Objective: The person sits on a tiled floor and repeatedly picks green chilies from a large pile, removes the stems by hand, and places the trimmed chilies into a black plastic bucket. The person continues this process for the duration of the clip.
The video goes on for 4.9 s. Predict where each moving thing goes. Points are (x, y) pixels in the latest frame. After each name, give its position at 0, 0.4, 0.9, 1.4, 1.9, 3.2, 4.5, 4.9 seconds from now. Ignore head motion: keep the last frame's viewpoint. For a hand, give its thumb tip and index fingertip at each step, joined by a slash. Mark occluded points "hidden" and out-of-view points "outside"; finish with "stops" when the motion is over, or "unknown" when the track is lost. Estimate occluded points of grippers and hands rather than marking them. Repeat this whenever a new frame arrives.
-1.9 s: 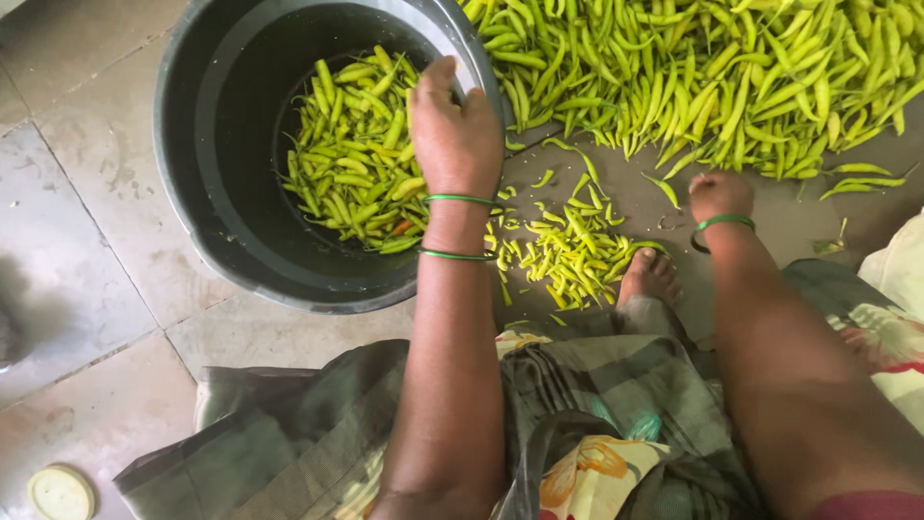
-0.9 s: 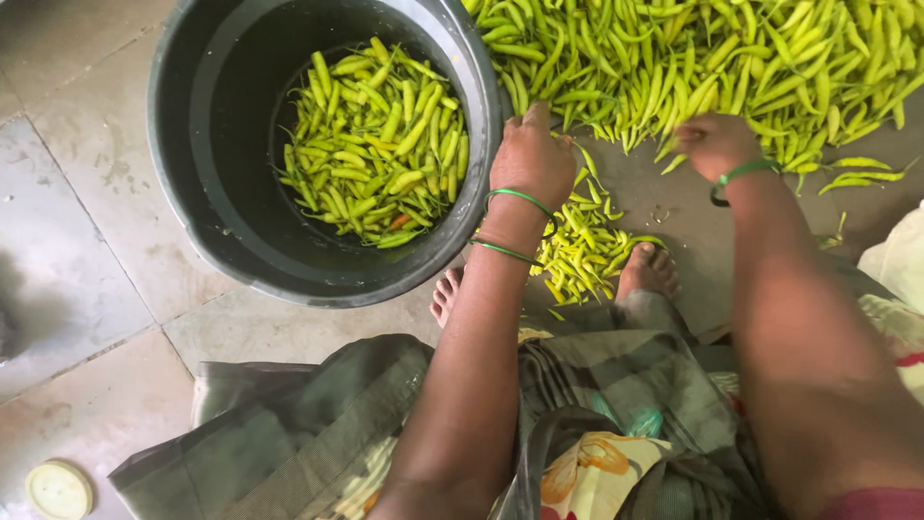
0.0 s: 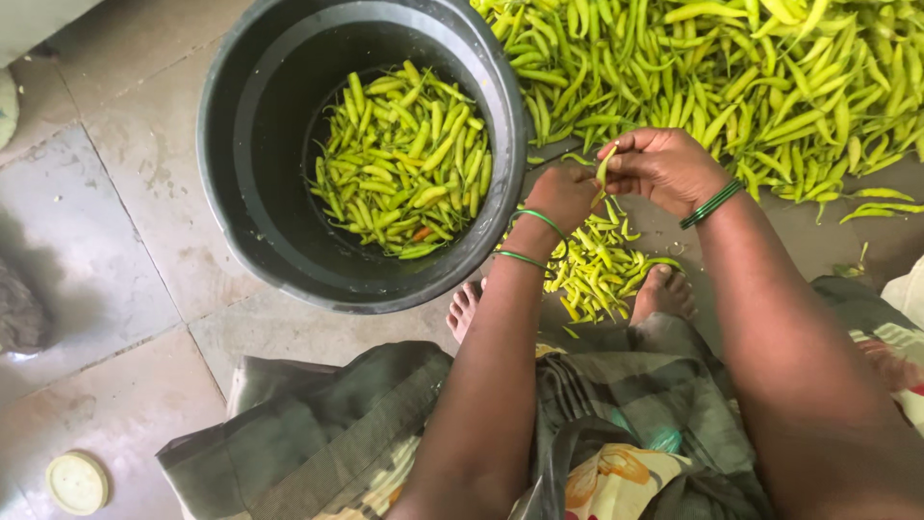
green chili: hidden hidden hidden (617, 185) (613, 191) (613, 123) hidden hidden
green chili: hidden hidden hidden hidden hidden hidden (623, 201) (591, 170)
left hand: (595, 185)/(596, 184) (600, 169)/(589, 167) (476, 110)/(443, 78) (593, 166)/(580, 154) (590, 176)/(579, 167) (594, 152)/(580, 142) (581, 124)/(577, 113) (592, 196)/(589, 187)
right hand: (616, 159)/(605, 155) (616, 140)/(617, 138) (703, 184)/(703, 187) (667, 212)/(678, 194) (631, 220)/(634, 219) (601, 128)/(616, 122) (620, 228)/(625, 224) (596, 199)/(602, 200)

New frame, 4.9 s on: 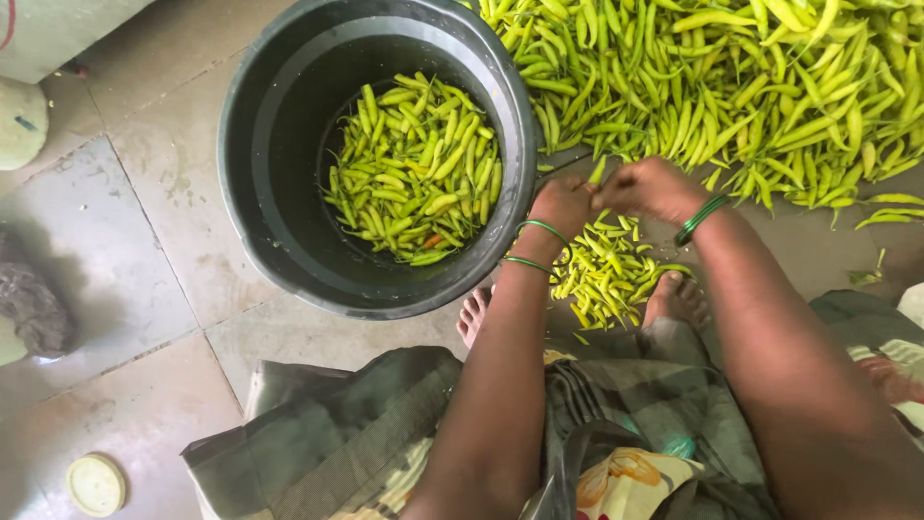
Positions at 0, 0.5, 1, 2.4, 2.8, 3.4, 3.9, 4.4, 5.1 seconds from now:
green chili: (598, 172) (598, 179) (551, 175) (582, 161) (569, 140) (560, 129) hidden hidden hidden
green chili: (702, 182) (702, 182) (702, 182) hidden (602, 141) (586, 127) hidden hidden hidden
green chili: hidden hidden hidden hidden hidden hidden hidden (632, 195) (615, 159)
left hand: (599, 198)/(595, 188) (598, 194)/(592, 185) (563, 195)/(558, 187) (602, 164)/(603, 171) (591, 136)/(606, 128) (578, 128)/(589, 113) (439, 103)/(368, 79) (586, 130)/(583, 121) (592, 141)/(589, 139)
right hand: (602, 201)/(608, 202) (603, 179)/(614, 172) (667, 199)/(693, 198) (618, 175)/(614, 187) (633, 135)/(625, 150) (610, 152)/(610, 158) (673, 229)/(685, 215) (639, 189)/(624, 184) (633, 158)/(628, 163)

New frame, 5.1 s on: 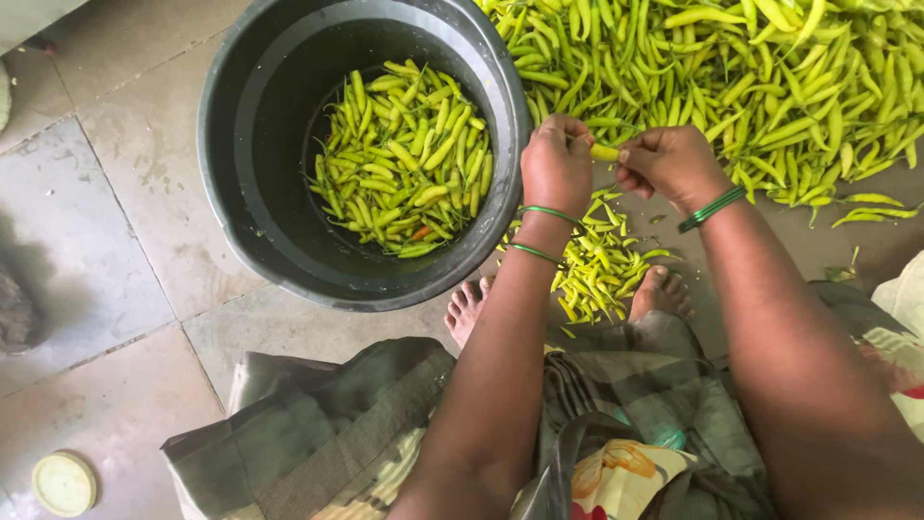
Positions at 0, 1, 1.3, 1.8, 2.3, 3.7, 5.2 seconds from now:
handful of green chilies: hidden (647, 152) (659, 154) (695, 159) (663, 162) (647, 177) (603, 210)
left hand: (583, 134)/(580, 132) (521, 80)/(515, 61) (580, 107)/(579, 95) (644, 156)/(657, 159) (643, 147)/(646, 122) (691, 184)/(673, 186) (611, 174)/(614, 155)
right hand: (623, 153)/(618, 158) (636, 216)/(634, 174) (647, 190)/(641, 183) (703, 182)/(693, 168) (711, 182)/(695, 166) (746, 182)/(747, 187) (696, 192)/(691, 196)

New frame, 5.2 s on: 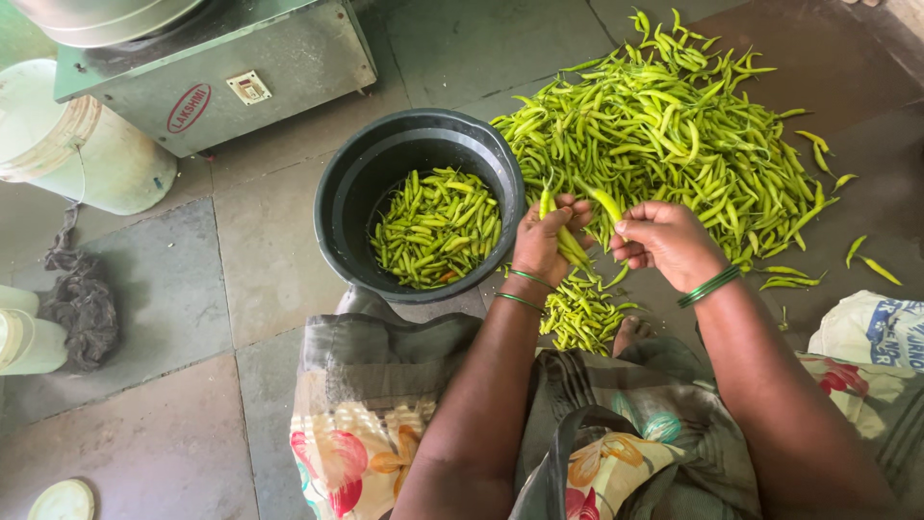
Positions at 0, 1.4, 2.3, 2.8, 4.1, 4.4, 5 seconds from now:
handful of green chilies: (566, 234) (513, 207) (577, 227) (573, 230) (578, 238) (580, 230) (570, 217)
left hand: (569, 210)/(570, 199) (526, 183)/(507, 167) (569, 194)/(574, 198) (587, 203)/(583, 200) (566, 197)/(581, 207) (571, 200)/(587, 209) (589, 209)/(584, 212)
right hand: (623, 226)/(622, 230) (601, 268)/(600, 242) (595, 227)/(592, 218) (625, 216)/(626, 209) (585, 247)/(591, 239) (594, 242)/(597, 237) (626, 224)/(628, 226)

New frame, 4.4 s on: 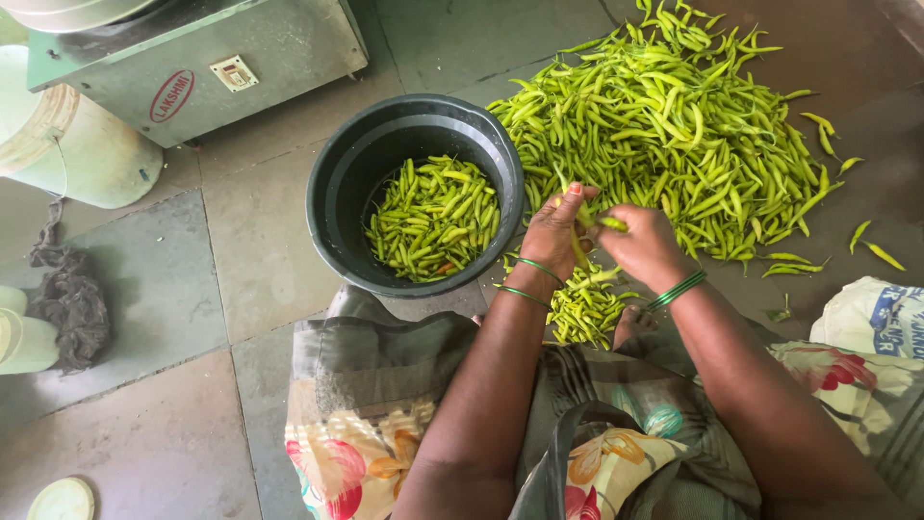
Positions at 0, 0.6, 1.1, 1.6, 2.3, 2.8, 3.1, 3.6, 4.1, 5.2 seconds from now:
handful of green chilies: (583, 221) (573, 207) (505, 199) (561, 210) (600, 211) (464, 168) (452, 166) stops
left hand: (574, 190)/(590, 198) (592, 199)/(587, 201) (526, 191)/(519, 193) (535, 174)/(572, 192) (590, 221)/(587, 232) (491, 184)/(461, 180) (521, 178)/(493, 165) (540, 182)/(527, 178) (555, 206)/(550, 205) (530, 172)/(529, 170)
right hand: (598, 233)/(602, 226) (631, 213)/(633, 215) (596, 215)/(599, 196) (560, 218)/(559, 215) (610, 203)/(620, 196) (606, 237)/(602, 208) (614, 296)/(610, 291) (611, 317)/(607, 316) (596, 301)/(596, 299) (594, 245)/(598, 244)

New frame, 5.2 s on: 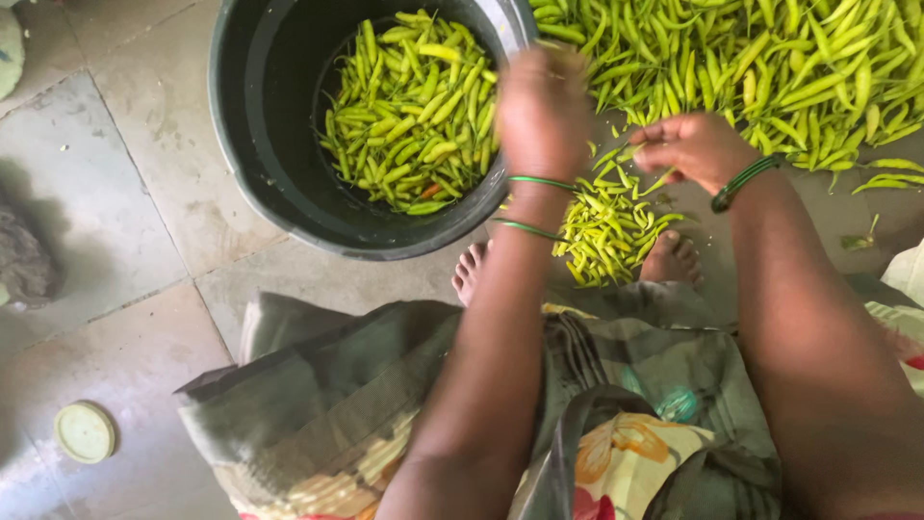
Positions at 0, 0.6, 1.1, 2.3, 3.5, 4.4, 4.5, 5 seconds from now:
black plastic bucket: (375, 94) (375, 94) (375, 94) (375, 94) (373, 85) (354, 95) (353, 95) (365, 99)
small heap of chili stems: (608, 231) (608, 231) (608, 231) (608, 231) (583, 251) (582, 264) (588, 259) (588, 259)
left hand: (571, 61)/(569, 56) (606, 121)/(605, 106) (613, 158)/(597, 166) (603, 144)/(601, 141) (520, 141)/(512, 88) (503, 156)/(493, 97) (503, 159)/(494, 101) (508, 162)/(499, 107)
right hand: (647, 152)/(652, 150) (622, 182)/(624, 179) (621, 132)/(626, 126) (612, 119)/(616, 125) (568, 207)/(556, 189) (553, 230)/(534, 225) (585, 197)/(569, 178) (638, 153)/(634, 106)

